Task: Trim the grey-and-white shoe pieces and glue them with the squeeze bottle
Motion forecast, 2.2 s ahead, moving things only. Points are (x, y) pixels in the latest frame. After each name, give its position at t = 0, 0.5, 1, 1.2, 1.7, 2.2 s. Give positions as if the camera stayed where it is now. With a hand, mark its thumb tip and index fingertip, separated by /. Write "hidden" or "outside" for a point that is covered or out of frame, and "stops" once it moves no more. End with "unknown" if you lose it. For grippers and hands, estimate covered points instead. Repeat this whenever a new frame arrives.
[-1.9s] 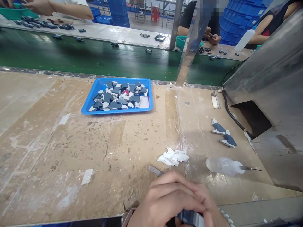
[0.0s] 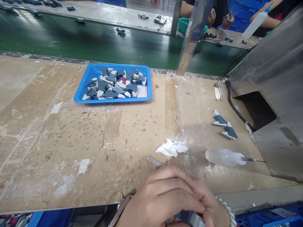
left hand: (204, 223)/(206, 217) (205, 226)/(205, 218) (201, 220)/(206, 216) (201, 224)/(205, 219) outside/(205, 220) outside/(204, 219)
right hand: outside/(194, 213) outside/(194, 212) outside/(192, 211) outside/(190, 211) outside/(183, 219) outside/(179, 211)

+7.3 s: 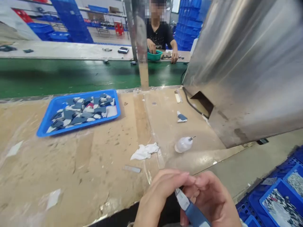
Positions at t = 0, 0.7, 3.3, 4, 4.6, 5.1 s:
grey-and-white shoe piece: (193, 213) (164, 211) (151, 191) (150, 187) (151, 200) (148, 198)
left hand: (186, 218)/(186, 174) (160, 226)/(172, 205) unknown

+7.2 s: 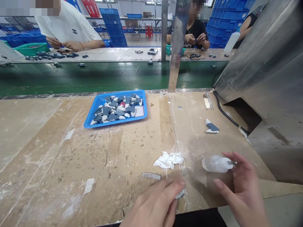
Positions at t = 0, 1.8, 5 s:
grey-and-white shoe piece: (179, 193) (179, 183) (193, 196)
translucent squeeze bottle with needle tip: (217, 164) (232, 171) (254, 187)
left hand: (169, 196)/(185, 182) (173, 188)/(181, 193) (191, 201)/(192, 199)
right hand: (214, 176)/(232, 155) (234, 178)/(227, 167) (256, 193)/(241, 182)

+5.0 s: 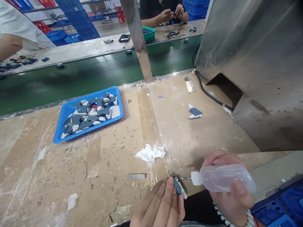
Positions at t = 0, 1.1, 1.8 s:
grey-and-white shoe piece: (178, 188) (175, 182) (174, 182)
translucent squeeze bottle with needle tip: (224, 178) (224, 182) (225, 186)
left hand: (176, 193)/(178, 191) (168, 187)/(175, 193) (167, 186)/(174, 190)
right hand: (232, 178)/(219, 168) (224, 191)/(212, 176) (216, 194)/(210, 178)

